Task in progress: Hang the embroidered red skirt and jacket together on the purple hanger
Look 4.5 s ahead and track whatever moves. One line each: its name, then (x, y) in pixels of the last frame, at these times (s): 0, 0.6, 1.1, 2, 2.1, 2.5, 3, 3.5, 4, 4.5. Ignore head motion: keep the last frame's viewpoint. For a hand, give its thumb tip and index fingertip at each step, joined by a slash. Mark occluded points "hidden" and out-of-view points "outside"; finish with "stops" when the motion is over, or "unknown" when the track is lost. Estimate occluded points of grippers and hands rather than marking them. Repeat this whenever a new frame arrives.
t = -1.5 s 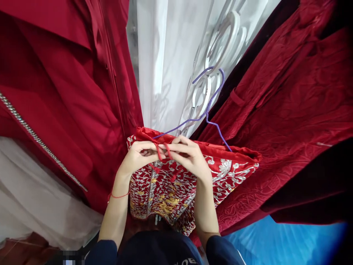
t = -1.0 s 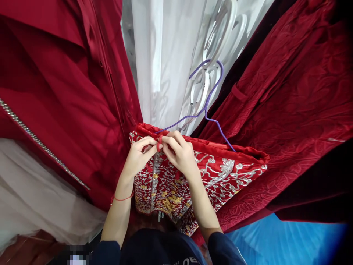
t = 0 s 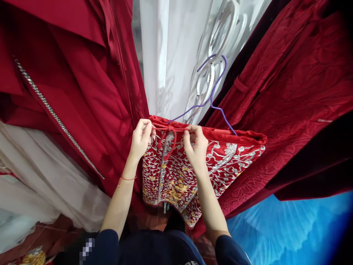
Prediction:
embroidered red skirt: (185, 169) (186, 167) (189, 163) (189, 164) (188, 165) (189, 160) (192, 161) (189, 161) (191, 160) (192, 160)
left hand: (153, 124)/(152, 127) (154, 126)/(150, 135) (156, 125)/(150, 130) (156, 124)/(155, 119) (157, 122)/(156, 121) (150, 112)/(149, 118) (148, 125)/(148, 126) (153, 145)/(145, 139) (147, 142)/(147, 144) (150, 122)/(148, 120)
right hand: (185, 132)/(185, 131) (188, 129)/(187, 129) (192, 127)/(190, 128) (253, 142)/(262, 134) (249, 143)/(251, 140) (255, 132)/(253, 137) (257, 146)/(256, 154) (244, 157)/(244, 158) (237, 166)/(243, 167) (268, 150)/(262, 154)

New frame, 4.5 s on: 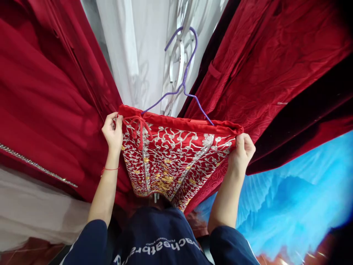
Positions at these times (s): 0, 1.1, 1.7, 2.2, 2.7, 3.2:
embroidered red skirt: (171, 153) (172, 157) (168, 160) (177, 165) (192, 154) (192, 154)
left hand: (120, 115)/(119, 114) (111, 119)/(113, 123) (123, 155)/(119, 151) (127, 195)/(123, 189) outside unknown
right hand: (238, 134)/(233, 138) (237, 131)/(235, 130) (202, 155)/(205, 157) (188, 171)/(209, 160) outside/(77, 240) unknown

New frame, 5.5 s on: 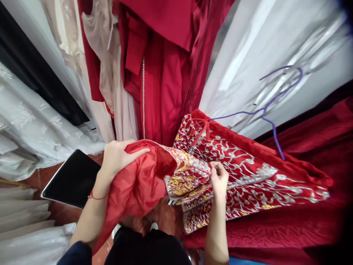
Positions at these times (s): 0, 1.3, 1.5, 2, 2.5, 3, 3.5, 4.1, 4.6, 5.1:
embroidered red skirt: (243, 173) (243, 173) (243, 173) (243, 173) (243, 173) (243, 173) (208, 170) (231, 175) stops
red and gold embroidered jacket: (154, 177) (158, 144) (161, 149) (159, 146) (153, 128) (161, 128) (174, 128) (172, 138) (171, 136) (221, 123)
right hand: (211, 167)/(209, 166) (161, 115)/(171, 121) (161, 119)/(172, 123) (162, 108)/(172, 113) (188, 117)/(186, 119) (187, 125)/(183, 123) (279, 125)/(269, 132) (270, 133)/(253, 128) (250, 125)/(263, 140) (252, 121)/(257, 133)

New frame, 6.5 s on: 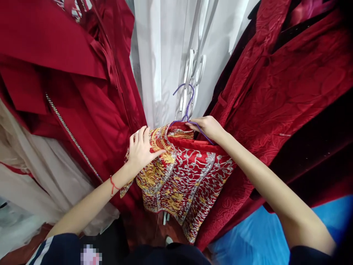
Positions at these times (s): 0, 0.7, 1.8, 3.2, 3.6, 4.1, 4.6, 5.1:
embroidered red skirt: (190, 183) (190, 183) (190, 183) (190, 183) (190, 183) (190, 183) (194, 190) (195, 190)
red and gold embroidered jacket: (154, 163) (146, 159) (145, 169) (147, 166) (148, 164) (151, 164) (150, 153) (150, 152)
left hand: (164, 148)/(151, 127) (151, 130)/(146, 136) (159, 137)/(153, 136) (158, 137)/(149, 136) (158, 135)/(147, 137) (166, 138)/(161, 123) (230, 157)/(220, 153) (217, 152)/(208, 148)
right hand: (187, 124)/(186, 128) (190, 126)/(197, 134) (194, 140)/(193, 136) (224, 131)/(220, 130) (238, 138)/(236, 136) (252, 141)/(247, 133) (249, 150)/(251, 147) (265, 165)/(261, 164)

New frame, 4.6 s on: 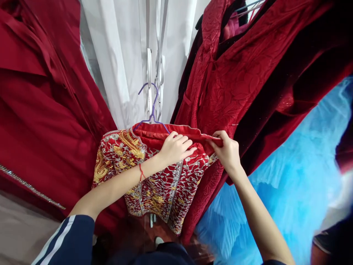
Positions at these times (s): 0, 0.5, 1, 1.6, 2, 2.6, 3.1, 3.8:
embroidered red skirt: (172, 185) (172, 186) (168, 191) (182, 204) (196, 206) (231, 218) (214, 248) (214, 248)
red and gold embroidered jacket: (124, 158) (123, 157) (123, 158) (127, 159) (140, 165) (186, 165) (187, 174) (166, 171)
left hand: (197, 148)/(190, 146) (187, 145)/(180, 143) (186, 151)/(182, 143) (186, 155)/(180, 147) (186, 154)/(181, 144) (195, 138)/(174, 120) (174, 144)/(172, 131) (178, 195)/(172, 187)
right hand: (211, 139)/(212, 136) (222, 149)/(220, 149) (222, 161)/(218, 160) (222, 172)/(218, 168) (240, 163)/(235, 163) (278, 149)/(282, 165) (198, 211)/(198, 215) (210, 153)/(207, 143)

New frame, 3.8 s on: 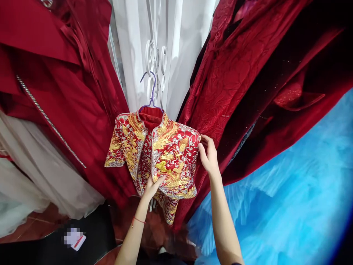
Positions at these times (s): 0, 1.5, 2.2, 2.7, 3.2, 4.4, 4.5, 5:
red and gold embroidered jacket: (157, 153) (161, 155) (157, 158) (158, 167) (151, 152) (147, 151) stops
left hand: (165, 177)/(163, 170) (158, 170)/(159, 169) (176, 209)/(176, 197) unknown
right hand: (199, 143)/(200, 134) (206, 184)/(213, 189) (181, 124)/(183, 126) (183, 118)/(185, 118) (179, 122)/(183, 123) (162, 128)/(171, 121) (160, 126)/(168, 119) (158, 128)/(164, 120)

